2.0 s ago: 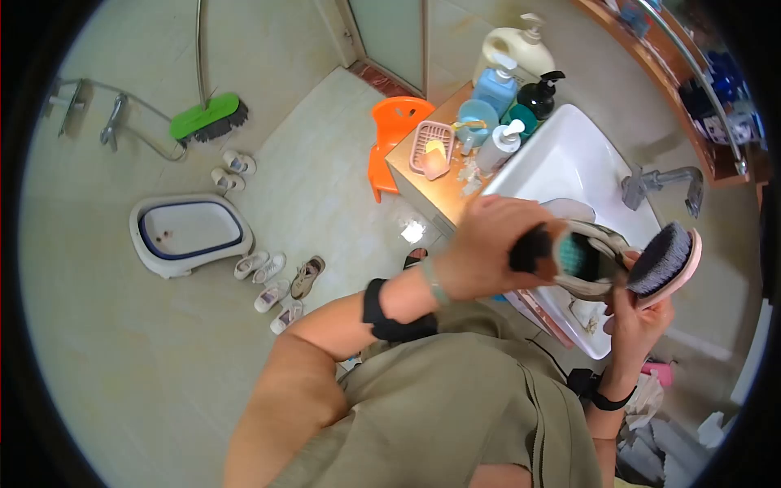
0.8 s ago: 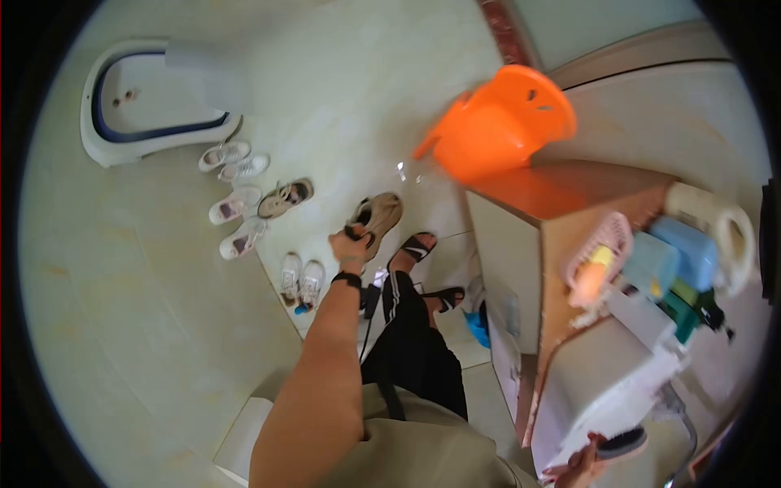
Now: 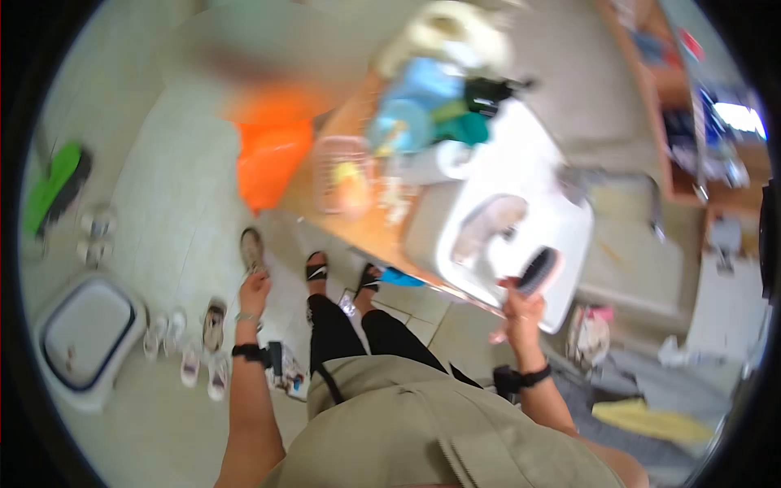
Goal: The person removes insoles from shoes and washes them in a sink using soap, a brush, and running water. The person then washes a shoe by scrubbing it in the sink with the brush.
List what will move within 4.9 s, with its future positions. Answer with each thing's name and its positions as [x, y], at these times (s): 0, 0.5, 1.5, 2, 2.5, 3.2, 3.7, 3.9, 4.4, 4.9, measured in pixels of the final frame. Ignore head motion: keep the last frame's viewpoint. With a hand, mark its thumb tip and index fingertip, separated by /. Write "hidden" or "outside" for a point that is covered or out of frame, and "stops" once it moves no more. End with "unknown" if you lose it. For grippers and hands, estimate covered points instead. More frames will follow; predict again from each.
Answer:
beige and black sneaker: [214, 325] [214, 325] [214, 325] [214, 325] [214, 323] [220, 321] [220, 321] [221, 321] [223, 321] [225, 314]
pink scrub brush: [531, 281] [559, 283] [402, 399] hidden hidden hidden hidden hidden hidden hidden
left hand: [269, 279]/[264, 270] [259, 350]/[250, 340] [231, 391]/[227, 387] [213, 335]/[212, 330] [218, 316]/[216, 313] [228, 316]/[225, 315] [227, 314]/[226, 314] [227, 314]/[226, 314] [230, 313]/[228, 313] [234, 309]/[231, 307]
right hand: [510, 280]/[507, 280] [533, 279]/[529, 278] [312, 390]/[294, 369] [257, 358]/[250, 347] [269, 316]/[268, 310] [278, 315]/[279, 313] [282, 315]/[283, 314] stops

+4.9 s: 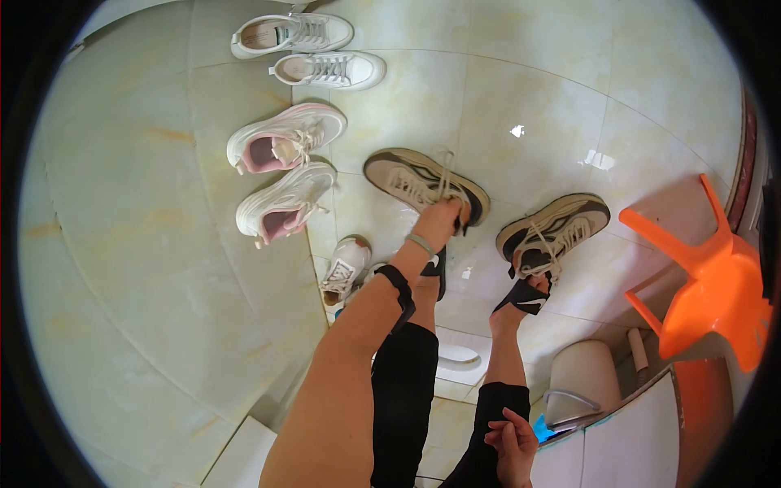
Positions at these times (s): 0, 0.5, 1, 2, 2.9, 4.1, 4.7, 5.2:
beige and black sneaker: [426, 187] [441, 199] [436, 200] [466, 191] [444, 192] stops
gray insole: hidden hidden [451, 233] [458, 239] [431, 400] hidden hidden hidden
left hand: [450, 213]/[452, 205] [470, 242]/[467, 235] [451, 240]/[439, 224] [459, 280]/[473, 276] [399, 422]/[406, 424] unknown
right hand: [510, 422]/[506, 410] [497, 425]/[494, 414] [500, 425]/[496, 414] [503, 428]/[499, 416] outside/[520, 486] unknown

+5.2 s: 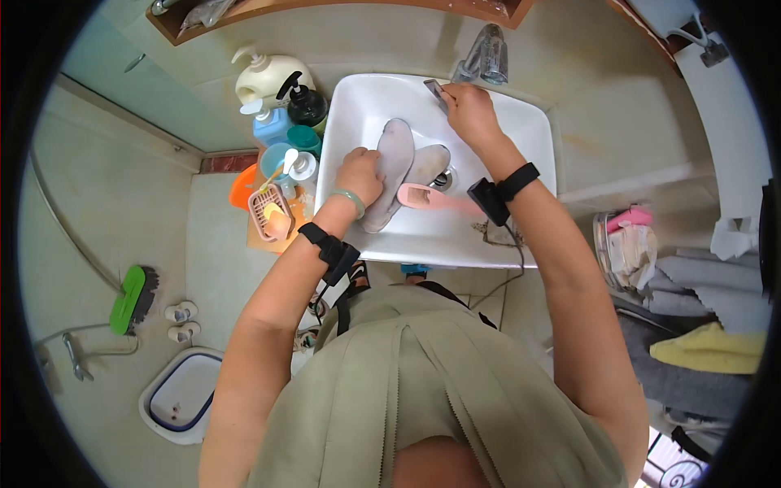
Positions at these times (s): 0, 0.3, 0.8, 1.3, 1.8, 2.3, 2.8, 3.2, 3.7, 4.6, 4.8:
pink scrub brush: [433, 199] [433, 199] [433, 199] [433, 199] [430, 210] [461, 203] [443, 175] [436, 181] [434, 179] [424, 174] [427, 171]
gray insole: [422, 171] [422, 171] [422, 171] [417, 170] [413, 174] [420, 192] [435, 197] stops
gray insole: [389, 172] [386, 160] [379, 150] stops
left hand: [381, 171]/[375, 152] [388, 209]/[389, 175] [377, 200]/[375, 194] [375, 219]/[387, 181] [396, 222]/[403, 221] [416, 232]/[426, 209] [478, 237]/[470, 222] [409, 222]/[412, 191] [403, 219]/[407, 187] stops
right hand: [446, 91]/[443, 92] [445, 92]/[442, 88] [443, 99]/[444, 89] [439, 102]/[441, 93] [455, 224]/[433, 194] [490, 224]/[472, 203] [459, 187]/[444, 172] [456, 199]/[445, 184] [457, 195]/[438, 177] [441, 187]/[422, 168] [443, 184]/[431, 171]

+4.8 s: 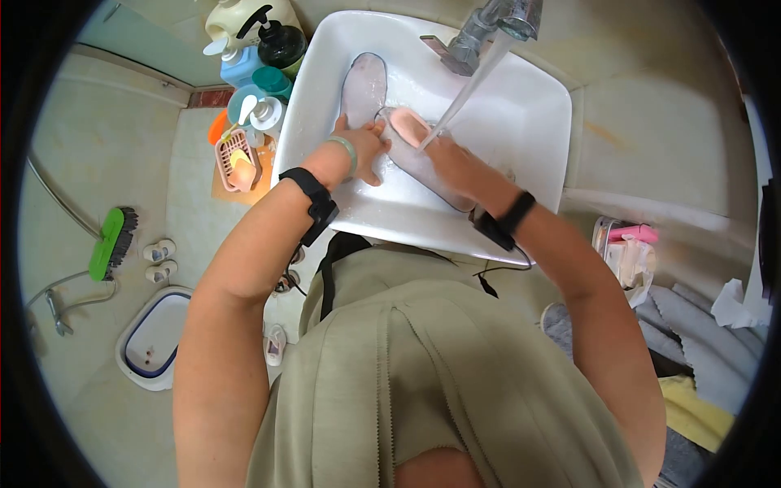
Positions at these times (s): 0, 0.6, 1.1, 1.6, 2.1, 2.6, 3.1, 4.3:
pink scrub brush: [416, 131] [405, 133] [397, 117] [395, 118] [485, 190] [426, 172] [462, 161] [452, 167]
gray insole: [421, 165] [413, 164] [405, 152] [405, 150] [431, 154] [374, 173] [390, 170] [487, 162]
gray insole: [362, 95] [362, 95] [362, 95] [362, 95] [362, 95] [362, 95] [362, 95] [364, 116]
left hand: [372, 182]/[386, 141] [370, 184]/[384, 143] [372, 175]/[385, 138] [371, 176]/[382, 139] [399, 122]/[388, 99] [336, 162]/[334, 149] [353, 157]/[355, 150] [354, 177]/[359, 149]
right hand: [431, 149]/[420, 131] [428, 156]/[412, 135] [420, 137]/[394, 107] [421, 137]/[395, 110] [505, 215]/[490, 184] [440, 192]/[430, 166] [475, 181]/[452, 150] [475, 190]/[453, 163]

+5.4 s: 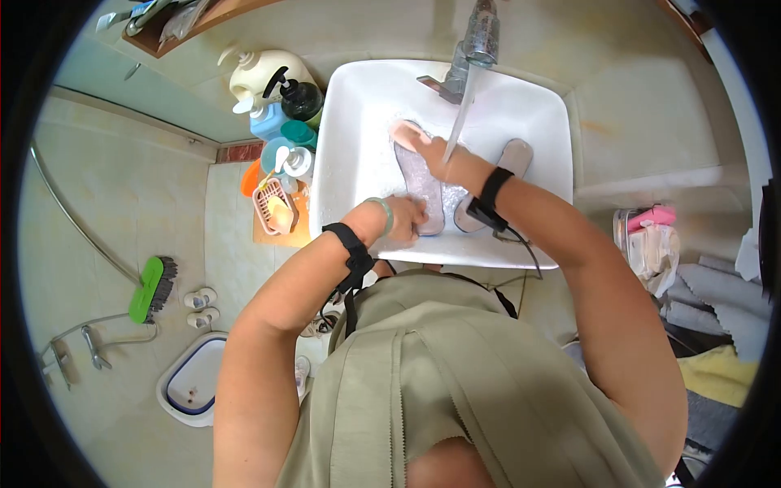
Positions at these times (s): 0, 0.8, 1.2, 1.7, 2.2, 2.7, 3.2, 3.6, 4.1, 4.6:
pink scrub brush: [414, 139] [416, 161] [428, 168] [432, 166] [434, 166] [435, 186] [459, 193] [473, 168] [444, 172] [434, 155]
gray insole: [419, 181] [418, 180] [419, 181] [418, 178] [418, 177] [417, 173] [419, 185] [413, 173] [409, 182] [404, 194]
left hand: [411, 236]/[426, 219] [411, 235]/[424, 221] [410, 235]/[422, 221] [410, 230]/[421, 220] [411, 229]/[421, 219] [405, 218]/[415, 206] [401, 166]/[417, 131] [368, 159]/[364, 173] [378, 194]/[365, 167] [400, 169]/[391, 162]
right hand: [428, 152]/[415, 136] [444, 180]/[416, 159] [446, 180]/[426, 164] [457, 185]/[434, 162] [456, 182]/[429, 157] [463, 205]/[436, 178] [490, 209]/[464, 193] [488, 179]/[476, 163] [463, 190]/[451, 173] [449, 173]/[446, 168]

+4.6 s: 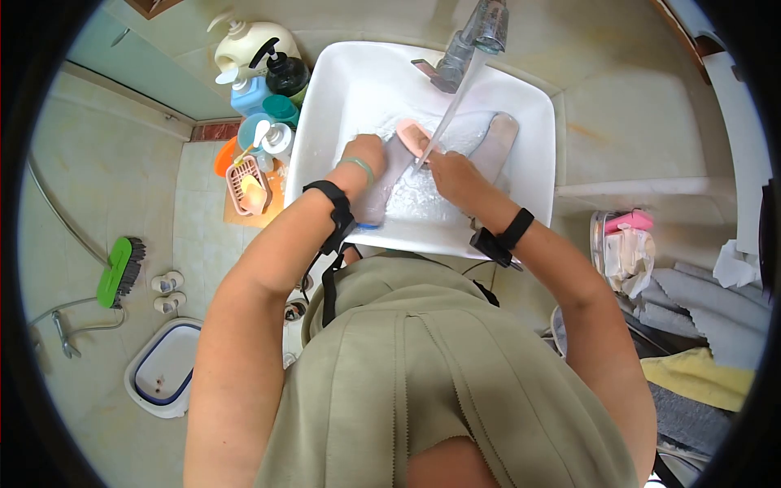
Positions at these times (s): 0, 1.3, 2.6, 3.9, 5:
pink scrub brush: [419, 142] [395, 145] [415, 176] [454, 179] [437, 200]
gray insole: [383, 179] [399, 170] [398, 156] [395, 142] [385, 134]
left hand: [381, 153]/[372, 146] [403, 220]/[400, 207] [405, 216]/[411, 199] [382, 176]/[380, 159] [386, 182]/[386, 155]
right hand: [433, 160]/[430, 155] [413, 165]/[396, 142] [438, 196]/[419, 182] [476, 202]/[461, 182] [465, 209]/[440, 193]

